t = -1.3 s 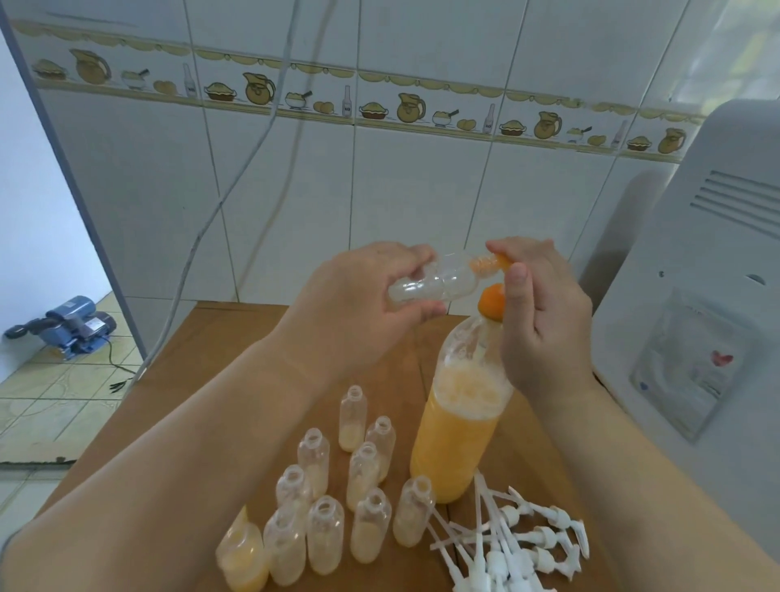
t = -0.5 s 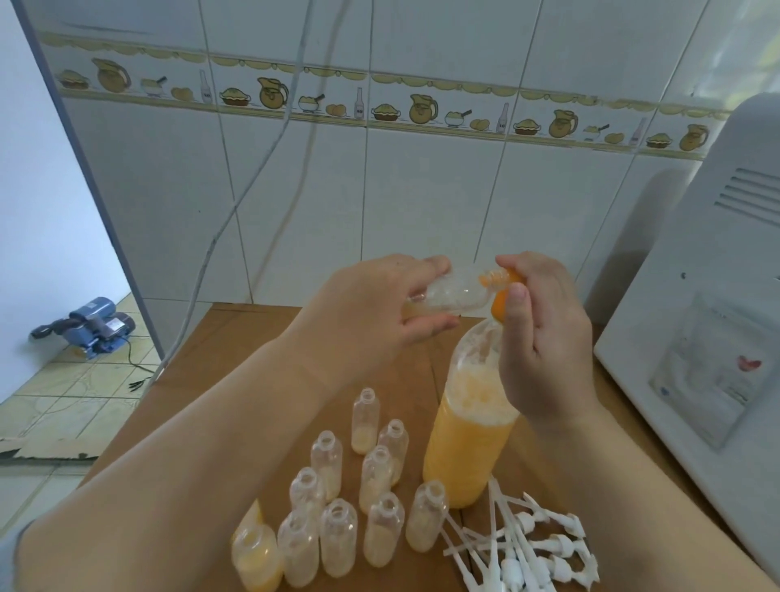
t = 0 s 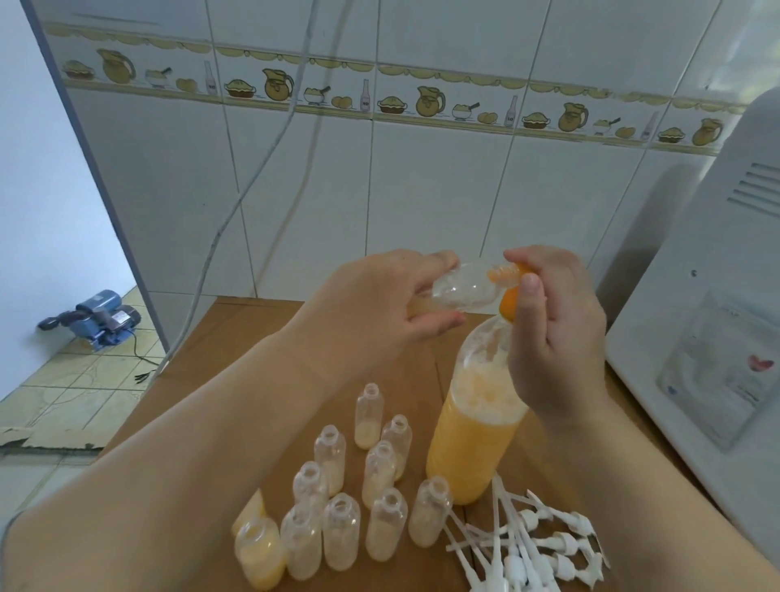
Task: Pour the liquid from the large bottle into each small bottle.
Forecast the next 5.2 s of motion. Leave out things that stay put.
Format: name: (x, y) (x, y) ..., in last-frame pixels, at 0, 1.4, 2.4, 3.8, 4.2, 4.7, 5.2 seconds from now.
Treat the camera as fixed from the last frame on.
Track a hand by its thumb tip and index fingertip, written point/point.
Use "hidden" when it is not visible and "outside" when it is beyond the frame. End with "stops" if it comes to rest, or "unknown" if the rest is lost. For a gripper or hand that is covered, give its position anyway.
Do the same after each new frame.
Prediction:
left hand: (471, 311)/(465, 259) (476, 312)/(469, 259) (479, 306)/(471, 246) (487, 309)/(480, 249) (483, 310)/(474, 245) (481, 311)/(475, 250) (487, 318)/(480, 254)
right hand: (538, 271)/(510, 251) (544, 273)/(517, 251) (549, 270)/(522, 245) (563, 271)/(530, 244) (565, 270)/(528, 244) (560, 270)/(527, 245) (565, 276)/(530, 252)

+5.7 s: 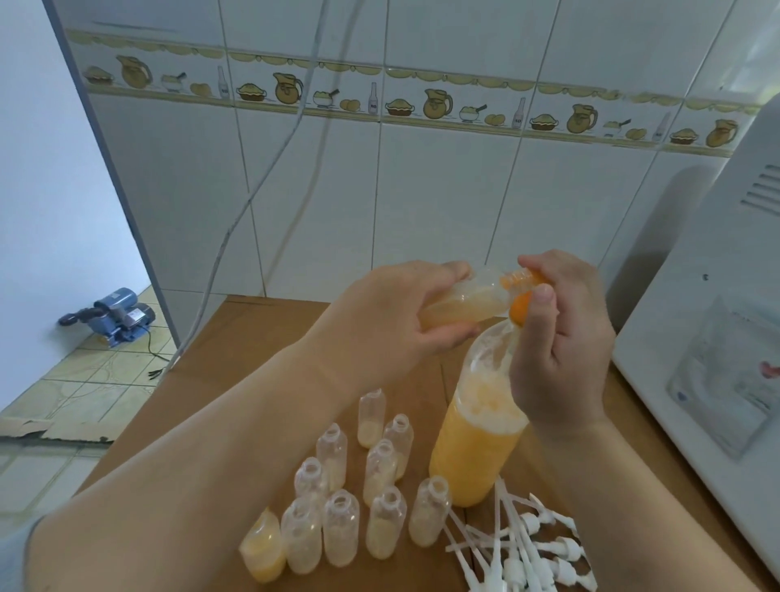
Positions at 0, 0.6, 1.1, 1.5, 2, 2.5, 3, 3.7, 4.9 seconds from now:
small clear plastic bottle: (467, 300) (461, 305) (374, 303) (266, 407) (262, 453) (269, 472) (269, 472) (269, 472) hidden
small clear plastic bottle: (370, 417) (370, 417) (370, 417) (370, 417) (370, 417) (370, 417) (373, 415) (400, 302) (471, 294)
left hand: (482, 322)/(478, 261) (483, 327)/(472, 267) (396, 325)/(381, 307) (292, 412)/(269, 389) (269, 459)/(276, 420) (357, 426)/(360, 390) (367, 430)/(377, 406) (412, 322)/(405, 285) (486, 313)/(487, 250)
right hand: (548, 281)/(522, 260) (543, 287)/(515, 266) (551, 255)/(512, 246) (547, 260)/(517, 241) (549, 259)/(521, 241) (534, 260)/(516, 238) (528, 262)/(510, 240) (534, 257)/(509, 241) (555, 275)/(525, 255)

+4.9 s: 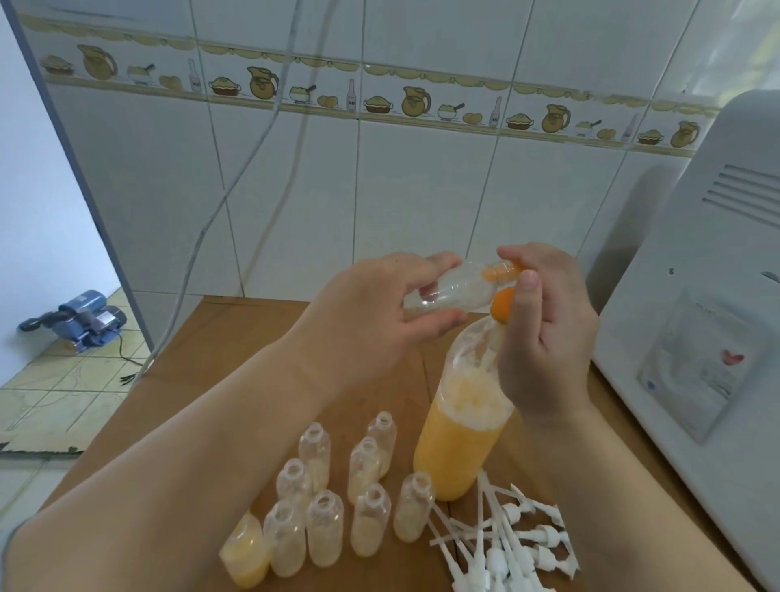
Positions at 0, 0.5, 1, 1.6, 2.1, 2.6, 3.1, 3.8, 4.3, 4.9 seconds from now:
left hand: (466, 309)/(466, 247) (464, 317)/(464, 266) (455, 320)/(449, 277) (465, 301)/(462, 241) (469, 306)/(469, 238) (468, 314)/(468, 244) (469, 317)/(466, 250) (470, 306)/(463, 238) (468, 311)/(461, 242) (472, 321)/(465, 253)
right hand: (532, 271)/(503, 252) (524, 279)/(496, 262) (505, 273)/(483, 261) (538, 256)/(497, 245) (541, 264)/(504, 246) (529, 271)/(501, 251) (518, 279)/(496, 258) (526, 264)/(494, 242) (535, 261)/(495, 245) (534, 269)/(498, 259)

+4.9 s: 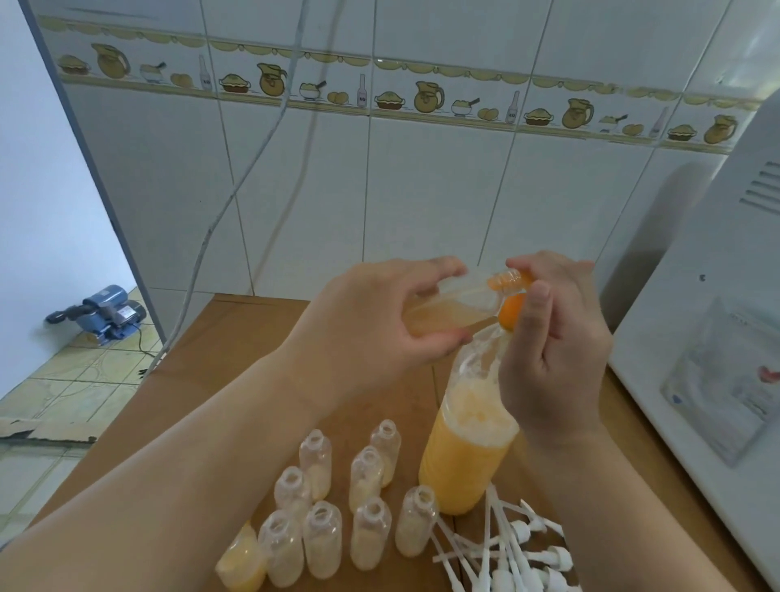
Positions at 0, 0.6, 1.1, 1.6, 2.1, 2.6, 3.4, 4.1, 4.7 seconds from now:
small clear plastic bottle: (453, 306) (446, 316) (449, 327) (341, 308) (286, 426) (273, 451) (273, 451) hidden hidden
small clear plastic bottle: (314, 461) (314, 461) (314, 461) (314, 461) (314, 461) (314, 461) (312, 345) (436, 302) (452, 286)
left hand: (478, 333)/(472, 258) (475, 344)/(466, 272) (483, 349)/(468, 275) (375, 323)/(365, 283) (307, 422)/(297, 395) (293, 444)/(342, 407) (323, 346)/(322, 315) (476, 303)/(449, 285) (493, 291)/(464, 267)
right hand: (547, 277)/(508, 265) (527, 285)/(496, 270) (539, 291)/(502, 276) (551, 267)/(504, 248) (552, 265)/(501, 251) (549, 263)/(503, 248) (556, 252)/(525, 227) (518, 262)/(500, 242) (551, 266)/(511, 245)

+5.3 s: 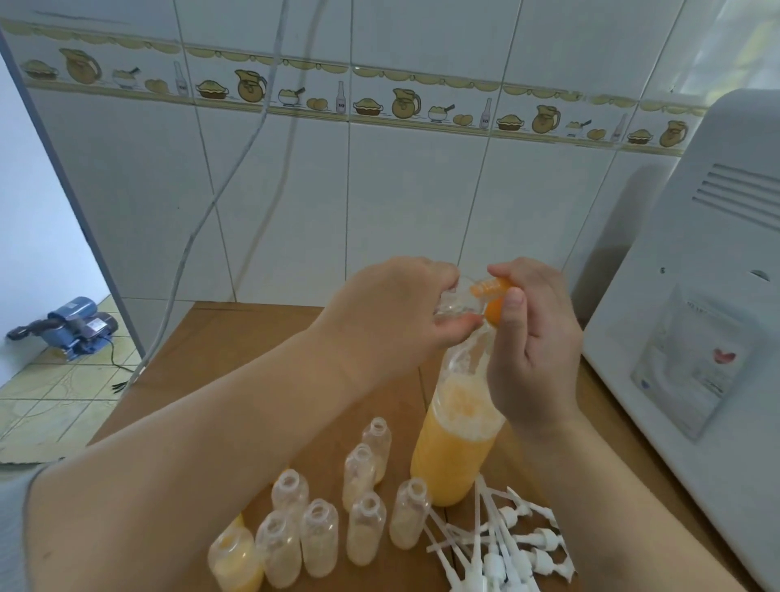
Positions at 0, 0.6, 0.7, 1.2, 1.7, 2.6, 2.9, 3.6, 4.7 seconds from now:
small clear plastic bottle: (451, 302) (448, 287) (456, 288) (452, 292) (451, 299) (450, 291) (456, 293) (455, 280) (365, 321)
left hand: (488, 310)/(450, 305) (484, 295)/(450, 276) (492, 296)/(456, 280) (486, 301)/(449, 293) (487, 307)/(452, 289) (482, 305)/(449, 291) (494, 307)/(456, 290) (488, 298)/(453, 278) (394, 309)/(374, 299)
right hand: (520, 286)/(492, 271) (522, 276)/(492, 254) (538, 274)/(503, 254) (522, 280)/(490, 261) (520, 286)/(489, 266) (510, 279)/(486, 262) (517, 285)/(491, 264) (526, 272)/(492, 250) (526, 264)/(487, 244)

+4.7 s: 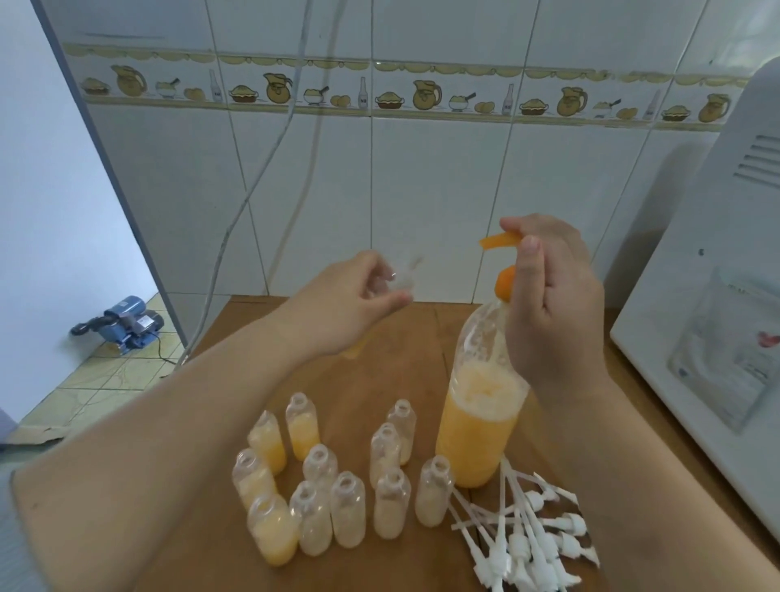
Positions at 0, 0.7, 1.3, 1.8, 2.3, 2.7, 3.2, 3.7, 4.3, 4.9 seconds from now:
small clear plastic bottle: (384, 297) (349, 423) (340, 425) stops
small clear plastic bottle: (319, 469) (319, 469) (319, 469) (321, 467) (311, 434) (298, 308) (436, 279) (463, 280) (438, 266) (459, 275)
left hand: (414, 290)/(395, 282) (365, 425)/(354, 391) (317, 390)/(320, 371) (333, 461)/(326, 439) (318, 427)/(319, 394) (288, 255)/(323, 265) (478, 291)/(441, 270) (513, 286)/(475, 261) (479, 273)/(449, 252) (503, 287)/(469, 251)
right hand: (541, 239)/(504, 224) (535, 238)/(508, 220) (534, 239)/(510, 219) (534, 240)/(510, 222) (519, 245)/(508, 222) (533, 234)/(516, 208) (527, 236)/(505, 221) (538, 219)/(496, 228) (546, 223)/(503, 226) (535, 217)/(493, 231)

